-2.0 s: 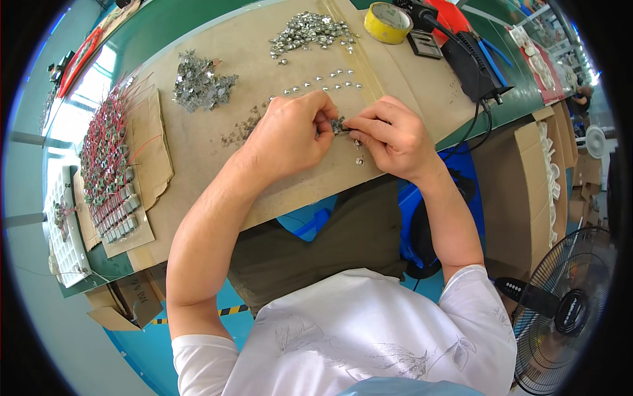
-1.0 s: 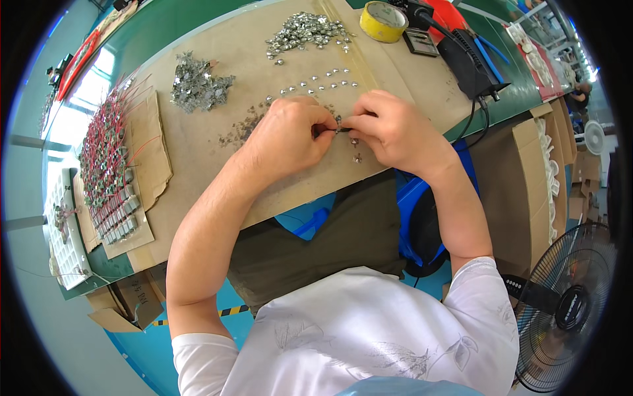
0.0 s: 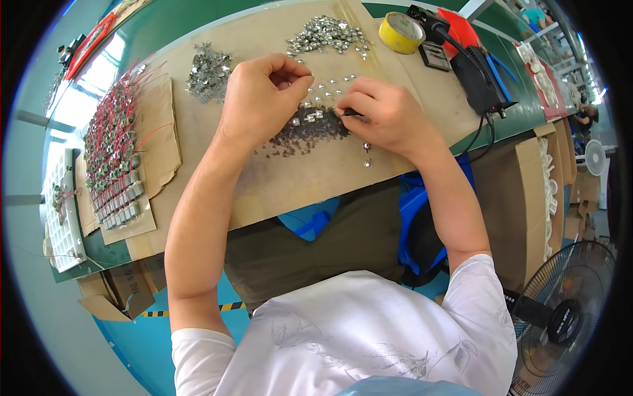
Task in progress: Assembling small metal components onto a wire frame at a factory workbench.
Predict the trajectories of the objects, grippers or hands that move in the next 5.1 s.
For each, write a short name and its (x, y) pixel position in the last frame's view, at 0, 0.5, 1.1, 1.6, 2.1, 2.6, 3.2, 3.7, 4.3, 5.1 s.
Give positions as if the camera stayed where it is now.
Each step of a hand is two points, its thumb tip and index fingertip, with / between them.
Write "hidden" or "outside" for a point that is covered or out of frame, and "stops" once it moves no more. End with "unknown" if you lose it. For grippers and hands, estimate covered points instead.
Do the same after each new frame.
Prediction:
black tweezers: (353, 113) (372, 113) (358, 127) (357, 127) (357, 127) (358, 128) (378, 129) (378, 125) (382, 127) (353, 127)
left hand: (307, 82)/(303, 78) (339, 118)/(337, 110) (336, 127)/(341, 112) (336, 128)/(339, 114) (337, 128)/(338, 115) (336, 129)/(339, 115) (325, 129)/(328, 116) (327, 130)/(329, 114) stops
right hand: (347, 115)/(348, 108) (371, 119)/(360, 102) (362, 132)/(363, 123) (362, 131)/(362, 122) (362, 131)/(362, 123) (362, 132)/(363, 123) (355, 137)/(349, 130) (351, 132)/(348, 129) (353, 133)/(357, 130) (346, 132)/(351, 125)

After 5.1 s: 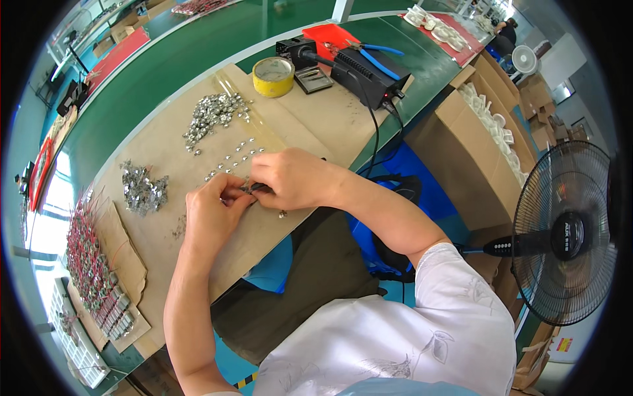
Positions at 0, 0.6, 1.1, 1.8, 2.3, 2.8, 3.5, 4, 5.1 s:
black tweezers: (263, 186) (274, 159) (271, 171) (302, 186) (313, 207) (317, 196) (301, 183) (297, 189) (279, 193)
left hand: (246, 197)/(238, 185) (213, 173)/(204, 160) (240, 182)/(233, 161) (233, 178)/(230, 169) (234, 179)/(231, 171) (226, 170)/(224, 164) (259, 195)/(255, 178) (267, 201)/(260, 173) (261, 200)/(258, 176)
right hand: (259, 193)/(261, 185) (259, 171)/(253, 170) (259, 175)/(251, 170) (291, 193)/(280, 195) (297, 213)/(291, 210) (299, 199)/(290, 197) (290, 195)/(281, 185) (286, 196)/(263, 178) (283, 195)/(274, 189)

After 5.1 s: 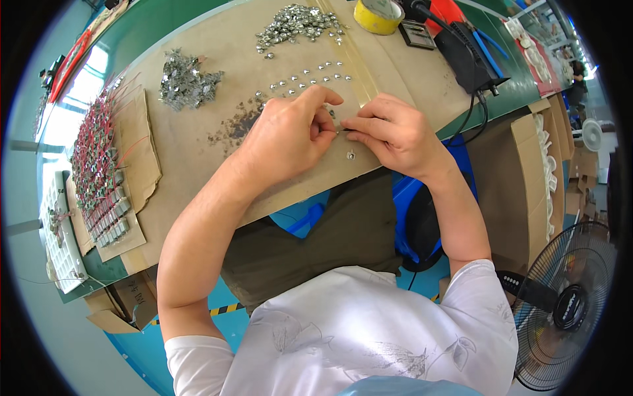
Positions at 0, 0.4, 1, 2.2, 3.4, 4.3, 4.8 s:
black tweezers: (352, 131) (352, 130) (352, 130) (368, 123) (381, 95) (382, 138) (376, 132)
small silver metal cap: (337, 132) (338, 131) (338, 131) (340, 133) (344, 91) stops
small silver metal cap: (351, 155) (351, 155) (351, 155) (351, 155) (351, 155) (345, 141) (344, 144)
small square metal bracket: hidden hidden hidden hidden hidden (276, 132) (271, 120)
left hand: (328, 131)/(335, 104) (325, 129)/(335, 105) (328, 131)/(335, 106) (330, 133)/(335, 108) (277, 127)/(273, 116) (267, 124)/(266, 118) (288, 98)/(282, 90)
right hand: (354, 135)/(349, 124) (353, 135)/(350, 125) (353, 136)/(350, 125) (360, 136)/(351, 132) (361, 98)/(358, 89) (353, 148)/(353, 137) (350, 142)/(358, 134)

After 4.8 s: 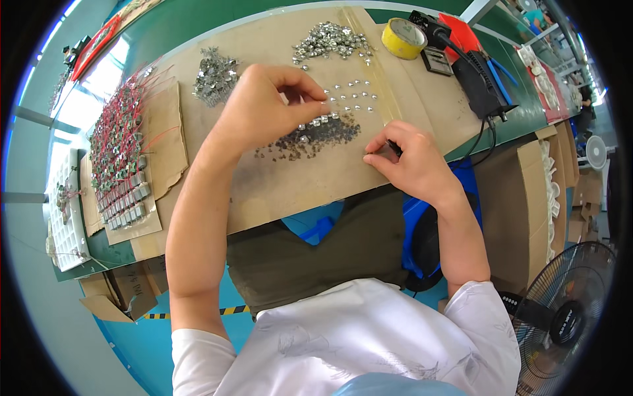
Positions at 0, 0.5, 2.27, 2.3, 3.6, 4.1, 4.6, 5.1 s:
black tweezers: (395, 148) (390, 155) (368, 151) (368, 151) (365, 151) (368, 142) (360, 131) (351, 137)
small silver metal cap: (365, 156) (357, 157) (354, 151) (354, 151) (354, 144) hidden hidden hidden
left hand: (320, 108)/(315, 101) (348, 153)/(347, 139) (344, 149)/(348, 132) (344, 149)/(348, 132) (341, 150)/(345, 143) (318, 74)/(310, 76) (310, 54)/(300, 60) (309, 57)/(304, 61)
right hand: (371, 155)/(378, 148) (366, 158)/(361, 119) (373, 155)/(370, 146) (373, 155)/(370, 146) (369, 155)/(371, 149) (355, 143)/(358, 134) (340, 136)/(341, 127) (334, 136)/(330, 124)

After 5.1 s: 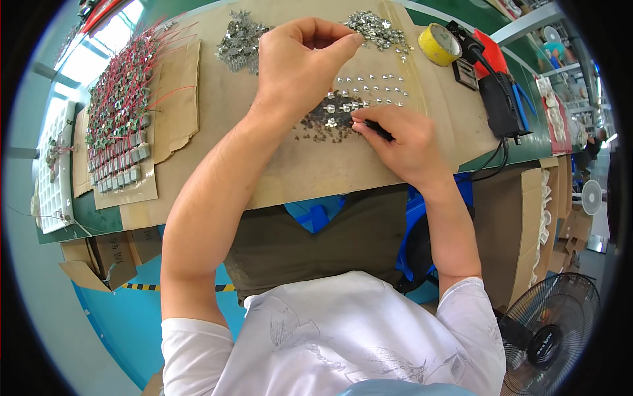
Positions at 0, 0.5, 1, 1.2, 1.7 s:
black tweezers: (379, 130) (367, 129) (421, 143) (405, 144) hidden
small silver metal cap: hidden hidden (384, 124) (378, 137) (378, 140)
left hand: (357, 41)/(347, 43) (354, 40)/(345, 42) (378, 124)/(376, 116) (371, 136)/(379, 120) (369, 135)/(386, 115)
right hand: (361, 125)/(361, 113) (355, 129)/(349, 113) (407, 142)/(409, 129) (401, 144)/(405, 133) unknown

